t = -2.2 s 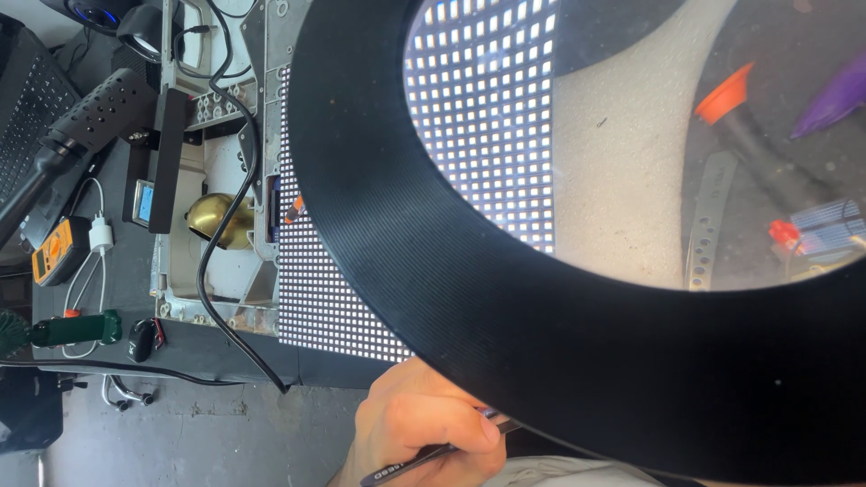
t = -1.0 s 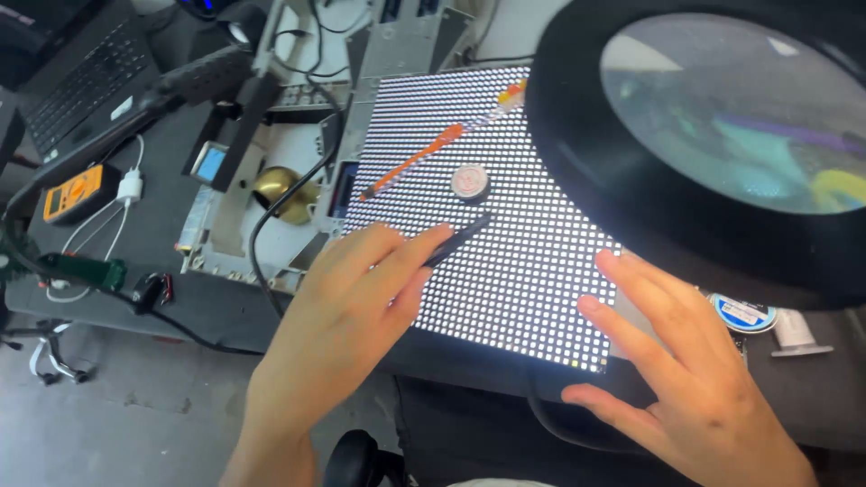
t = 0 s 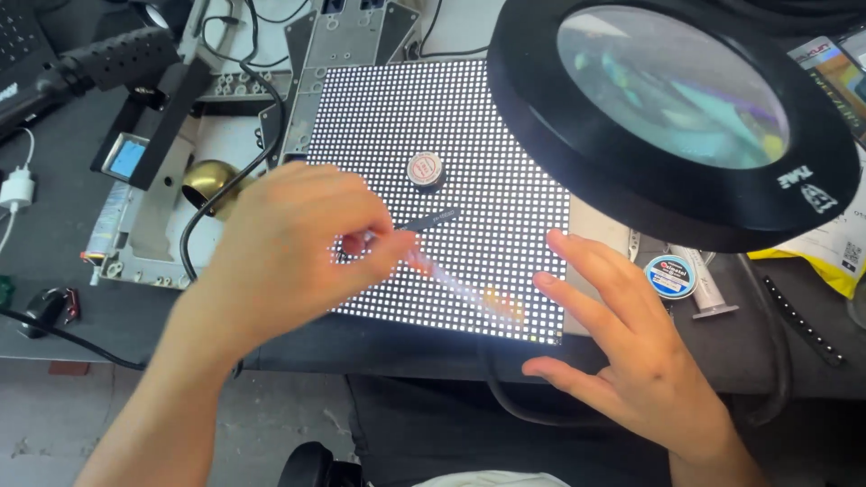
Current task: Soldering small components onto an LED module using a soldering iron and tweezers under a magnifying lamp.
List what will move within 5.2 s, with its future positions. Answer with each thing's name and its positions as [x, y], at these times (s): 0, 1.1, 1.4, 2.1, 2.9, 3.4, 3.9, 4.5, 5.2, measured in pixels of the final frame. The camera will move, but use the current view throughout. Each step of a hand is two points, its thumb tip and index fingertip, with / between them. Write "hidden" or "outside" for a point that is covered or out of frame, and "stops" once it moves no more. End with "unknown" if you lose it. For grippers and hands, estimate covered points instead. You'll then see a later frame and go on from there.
orange and clear toothbrush: [417, 260] [457, 254] [420, 263] [319, 166] [374, 191] stops
left hand: [402, 225]/[406, 250] [450, 215]/[413, 244] [395, 199]/[349, 240] [288, 206]/[269, 192] [322, 242]/[328, 239] [411, 316]/[399, 297] [367, 300]/[376, 285] [356, 247]/[384, 245] [355, 187]/[436, 175]
right hand: [526, 365]/[536, 282] [523, 360]/[537, 282] [526, 362]/[536, 280] [513, 338]/[530, 278] [693, 379]/[633, 365] [619, 343]/[642, 333] [619, 368]/[637, 342] outside/[745, 414] [539, 442]/[554, 384]

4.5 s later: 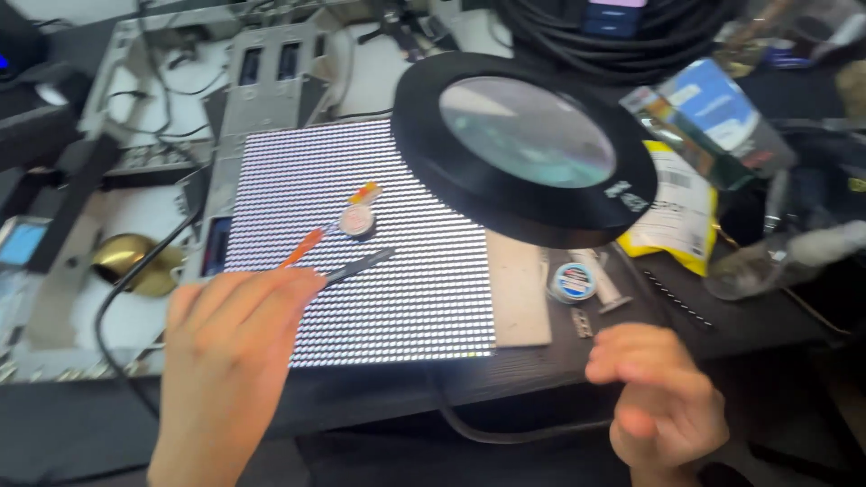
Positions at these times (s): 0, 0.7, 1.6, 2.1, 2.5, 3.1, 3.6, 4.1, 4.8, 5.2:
black tweezers: [346, 271] [346, 271] [346, 271] [346, 271] [346, 271] [346, 271] [346, 271] [346, 271] [331, 272] [373, 343]
small copper wire spool: [357, 222] hidden [479, 332] [480, 316] [483, 327] [478, 339] [474, 334] [479, 320] [477, 293] [476, 298]
left hand: [295, 296]/[322, 290] [289, 241]/[363, 221] [432, 372]/[432, 350] [433, 338]/[444, 324] [438, 345]/[444, 340] [445, 359]/[440, 373] [453, 360]/[448, 361] [410, 343]/[415, 344] [341, 299]/[325, 275] [402, 346]/[373, 324]
right hand: [643, 441]/[637, 379] [481, 436]/[485, 382] [470, 374]/[471, 356] [479, 356]/[491, 293] [483, 339]/[477, 305] [478, 348]/[467, 326] [476, 355]/[460, 321] [484, 334]/[466, 301] [483, 297]/[472, 268] [477, 299]/[474, 268]

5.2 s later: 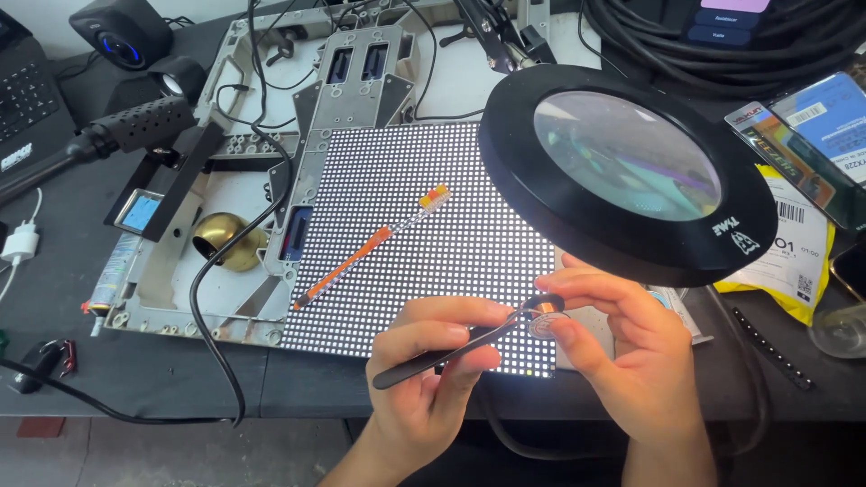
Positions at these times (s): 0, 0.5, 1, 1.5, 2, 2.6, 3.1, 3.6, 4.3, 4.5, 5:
black tweezers: [449, 352] [457, 356] [459, 369] [458, 368] [456, 363] [460, 365] [460, 367] [456, 360] [455, 353] [456, 351] [450, 347]
left hand: [483, 363]/[458, 337] [488, 353]/[462, 342] [495, 359]/[471, 350] [497, 359]/[472, 353] [493, 355]/[465, 349] [495, 356]/[471, 348] [497, 358]/[469, 352] [490, 351]/[463, 344] [488, 342]/[461, 341] [491, 341]/[467, 339] [482, 343]/[460, 337]
right hand: [554, 321]/[554, 289] [552, 319]/[553, 290] [553, 323]/[555, 290] [547, 325]/[549, 295] [543, 327]/[549, 298] [545, 326]/[552, 296] [539, 330]/[547, 301] [538, 335]/[546, 303] [541, 329]/[557, 304] stops

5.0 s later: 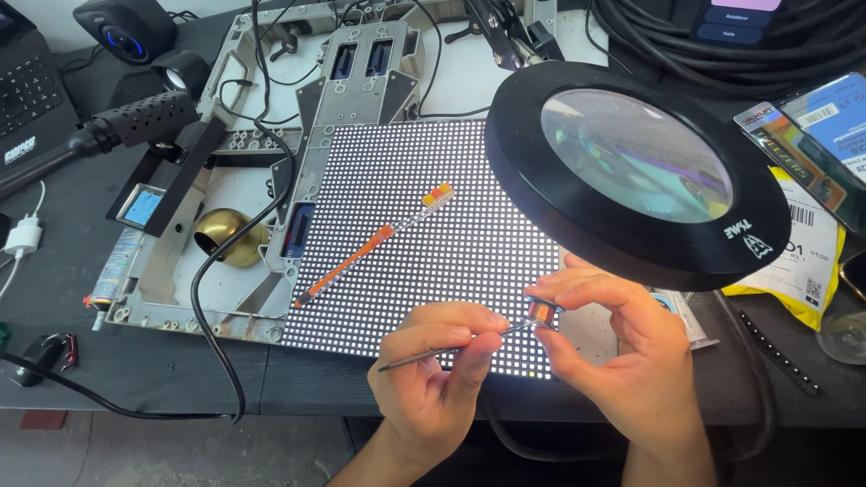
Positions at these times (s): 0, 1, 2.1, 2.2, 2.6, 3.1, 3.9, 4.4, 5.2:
black tweezers: [452, 346] [450, 341] [370, 339] [375, 319] [422, 280] [431, 285] stops
small copper wire spool: [543, 313] [549, 311] [557, 318] [555, 322] [560, 363] [543, 410] [555, 422] [553, 436] [526, 428]
left hand: [485, 343]/[462, 336] [492, 341]/[469, 333] [400, 352]/[401, 328] [388, 345]/[394, 303] [434, 315]/[416, 302] [523, 448]/[515, 390] [519, 428]/[523, 418] [491, 442]/[492, 456] [550, 485]/[485, 416]
right hand: [539, 332]/[556, 306] [547, 333]/[570, 314] [551, 344]/[582, 328] [548, 346]/[578, 334] [543, 381]/[584, 385] [527, 419]/[555, 428] [551, 429]/[562, 390] [544, 439]/[565, 419] [545, 458]/[547, 449]

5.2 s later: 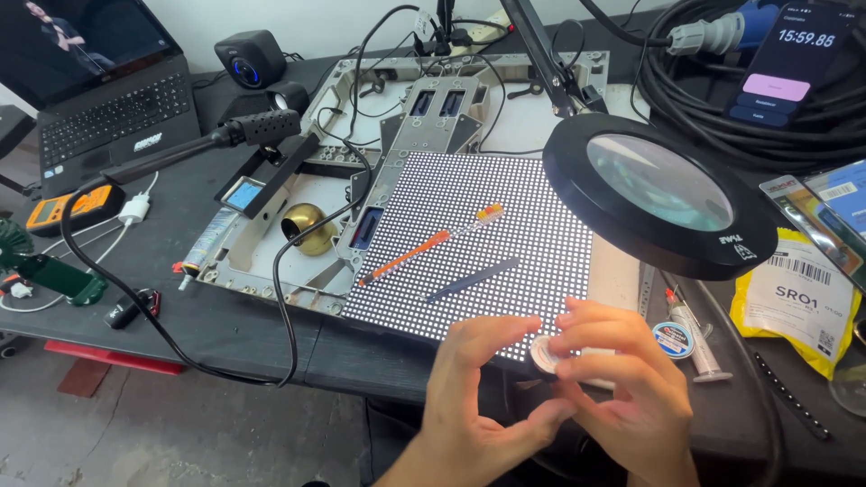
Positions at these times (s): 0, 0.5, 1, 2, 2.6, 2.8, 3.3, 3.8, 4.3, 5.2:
small copper wire spool: [547, 356] [528, 343] [522, 322] [517, 314] [520, 326] stops
left hand: [560, 393]/[518, 330] [518, 349]/[530, 338] [513, 341]/[518, 305] [526, 341]/[528, 337] [510, 344]/[516, 341] [513, 350]/[515, 348] [498, 376]/[500, 364] [520, 341]/[516, 336] [521, 340]/[524, 348] [518, 342]/[520, 352]
right hand: [558, 379]/[561, 373] [549, 358]/[544, 352] [537, 361]/[531, 320] [529, 363]/[521, 316] [522, 356]/[521, 324] [526, 353]/[523, 325] [529, 346]/[521, 327] [534, 357]/[530, 320] stops

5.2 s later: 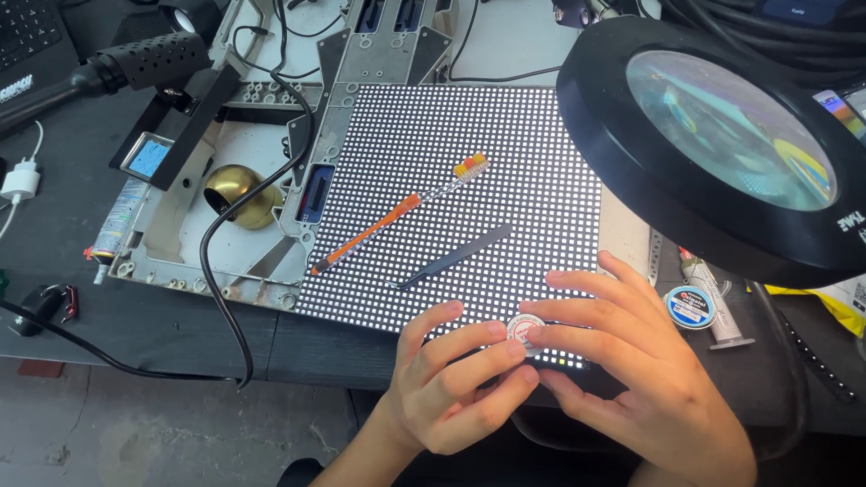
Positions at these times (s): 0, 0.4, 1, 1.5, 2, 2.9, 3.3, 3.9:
left hand: [523, 365]/[527, 377] [508, 379]/[508, 370] [537, 363]/[536, 377] [520, 377]/[529, 379] [525, 370]/[533, 378] [505, 383]/[507, 385] [517, 372]/[502, 382] [514, 374]/[499, 396]
right hand: [536, 372]/[533, 339] [534, 373]/[528, 336] [537, 372]/[535, 339] [538, 370]/[537, 341] [535, 359]/[535, 345] [521, 339]/[526, 327] [517, 338]/[521, 324] [522, 343]/[526, 333]

